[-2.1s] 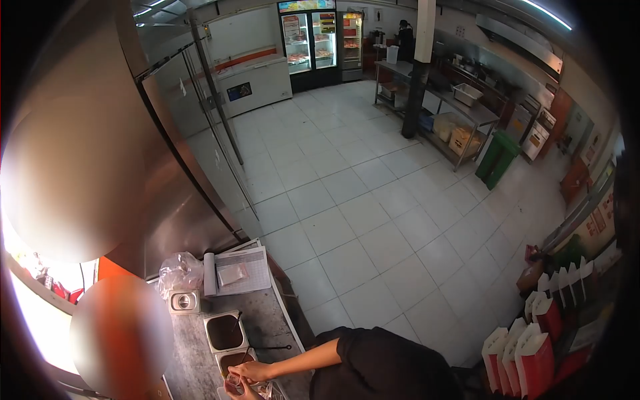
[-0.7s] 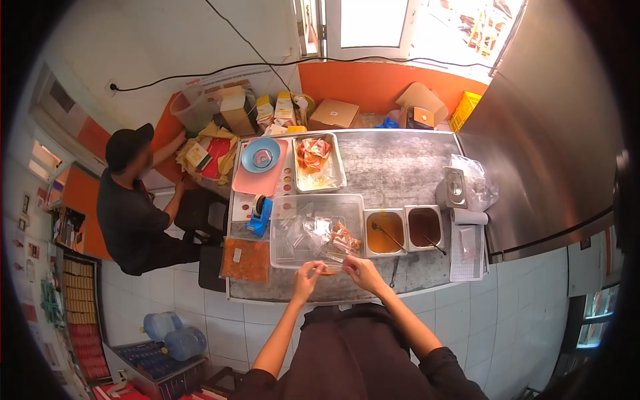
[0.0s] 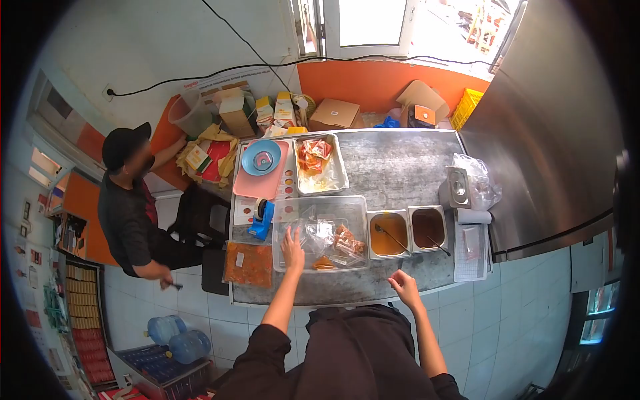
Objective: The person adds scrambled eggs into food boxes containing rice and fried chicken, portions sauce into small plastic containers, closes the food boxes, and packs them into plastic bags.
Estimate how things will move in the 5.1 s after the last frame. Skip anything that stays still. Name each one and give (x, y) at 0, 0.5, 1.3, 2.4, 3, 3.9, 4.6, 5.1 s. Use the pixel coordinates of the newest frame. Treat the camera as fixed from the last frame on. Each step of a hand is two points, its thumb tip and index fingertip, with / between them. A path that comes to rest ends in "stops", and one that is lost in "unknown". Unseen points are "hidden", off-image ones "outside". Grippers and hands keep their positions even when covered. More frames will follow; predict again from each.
small clear sauce bag: hidden (314, 247) (327, 244) hidden hidden hidden (365, 300) (367, 309)
left hand: (299, 241)/(298, 231) (322, 252)/(316, 251) (321, 249)/(318, 244) (381, 318)/(383, 313) (380, 312)/(379, 310) (368, 313)/(365, 313) (358, 296)/(352, 294) (359, 297)/(368, 317)
right hand: (389, 279)/(394, 280) (352, 272)/(353, 268) (328, 255)/(333, 253) (378, 317)/(378, 314) (379, 315)/(382, 315) (368, 317)/(369, 315) (370, 316)/(371, 310) (378, 295)/(371, 296)

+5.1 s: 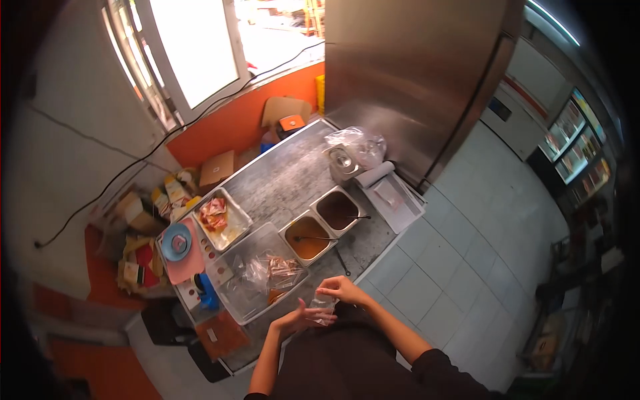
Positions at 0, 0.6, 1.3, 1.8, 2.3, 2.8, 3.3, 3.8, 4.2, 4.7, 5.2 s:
small clear sauce bag: (322, 305) (299, 297) (272, 287) (273, 277) (282, 239) (286, 234) (286, 232) (288, 232) (289, 231) (292, 231) (294, 238)
black sauce ladle: hidden hidden (304, 232) (313, 245) (320, 224) (316, 218) (315, 217) (307, 216) (307, 216) (307, 217) hidden
left hand: (304, 299)/(331, 311) (284, 291)/(303, 286) (281, 289)/(270, 280) (286, 277)/(270, 268) (294, 241)/(279, 230) (298, 235)/(285, 225) (299, 233)/(285, 223) (301, 230)/(287, 221) (301, 230)/(287, 221) (301, 231)/(287, 223) (305, 238)/(289, 231)
right hand: (320, 288)/(318, 293) (295, 265)/(293, 275) (311, 229)/(314, 227) (330, 241)/(331, 240) (335, 223)/(336, 224) (334, 218)/(334, 219) (333, 218)/(334, 218) (325, 215)/(327, 214) (324, 215)/(327, 213) (325, 218)/(327, 215) (316, 245)/(317, 231)

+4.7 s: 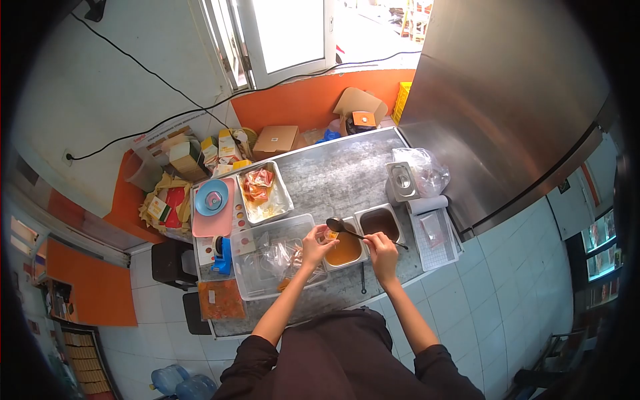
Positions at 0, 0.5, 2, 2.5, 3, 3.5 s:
small clear sauce bag: (284, 285) (284, 285) (293, 288) (239, 327) outside hidden
small clear sauce bag: (329, 237) (328, 245) (355, 286) (293, 320) (176, 369) (123, 343)
black sauce ladle: (349, 231) hidden (349, 253) (349, 253) hidden hidden
left hand: (338, 240)/(327, 227) (339, 250)/(326, 236) (295, 290)/(293, 285) (246, 323)/(245, 322) outside outside
right hand: (366, 240)/(369, 238) (347, 258)/(353, 246) (361, 285)/(363, 284) (297, 314)/(298, 317) (176, 365)/(174, 365) (124, 345)/(125, 343)

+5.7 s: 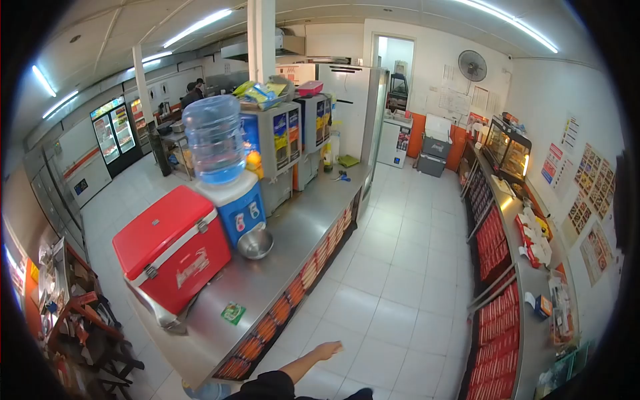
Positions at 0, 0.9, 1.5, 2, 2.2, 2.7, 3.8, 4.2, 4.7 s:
small clear sauce bag: hidden hidden (498, 221) (525, 227) stops
small clear sauce bag: hidden (496, 275) (543, 239) (538, 245) (541, 242) (538, 241) (524, 218) hidden hidden

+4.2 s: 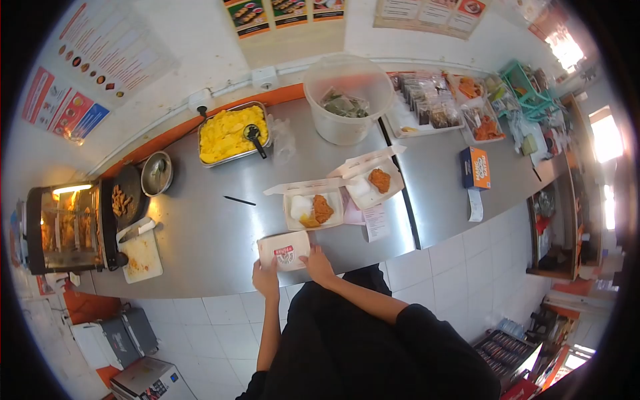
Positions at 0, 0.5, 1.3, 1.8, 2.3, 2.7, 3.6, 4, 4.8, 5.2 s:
small clear sauce bag: (309, 222) (309, 222) (309, 222) (309, 222) (309, 222) (309, 222) (309, 222) (321, 213) (338, 225) (345, 230)
paper box of chicken and rice: (284, 251) (281, 257) (287, 260) (289, 262) (285, 263) (285, 265) (267, 247) stops
paper box of chicken and rice: (313, 209) (313, 209) (313, 209) (313, 209) (313, 209) (313, 209) (313, 209) (317, 200) (335, 239) (341, 238)
left hand: (275, 259)/(260, 261) (275, 273)/(257, 266) (263, 249)/(264, 250) (278, 251)/(269, 247) (274, 248)/(266, 242) (273, 252)/(270, 248) (273, 213)/(266, 203) (293, 211)/(289, 194) (318, 240)/(308, 232) (318, 243)/(312, 229)
right hand: (299, 256)/(310, 245) (303, 260)/(308, 244) (297, 239)/(303, 234) (290, 247)/(293, 241) (282, 247)/(284, 242) (284, 248)/(289, 243) (307, 228)/(307, 240) (316, 220)/(323, 215) (351, 251)/(361, 248) (357, 251)/(365, 246)

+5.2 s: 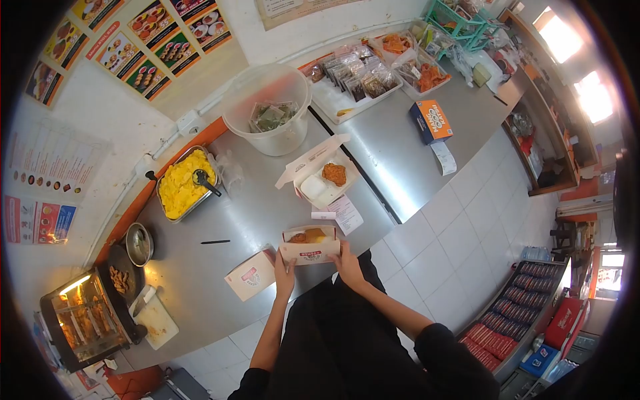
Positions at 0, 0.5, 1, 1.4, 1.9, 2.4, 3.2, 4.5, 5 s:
paper box of chicken and rice: (310, 246) (310, 246) (314, 251) (313, 254) (318, 257) (252, 276) (338, 290) hidden hidden
left hand: (293, 257)/(283, 246) (287, 251)/(278, 239) (289, 235)/(291, 234) (300, 241)/(296, 238) (318, 271)/(320, 249) (259, 295)/(249, 274) (442, 263)/(434, 227) (542, 190)/(538, 187) (567, 200)/(564, 197)
right hand: (332, 252)/(339, 244) (336, 239)/(342, 241) (329, 225)/(331, 226) (318, 233)/(323, 235) (335, 225)/(336, 220) (407, 267)/(407, 273) (457, 267)/(456, 269) (549, 249)/(547, 251) (552, 250)/(550, 251)

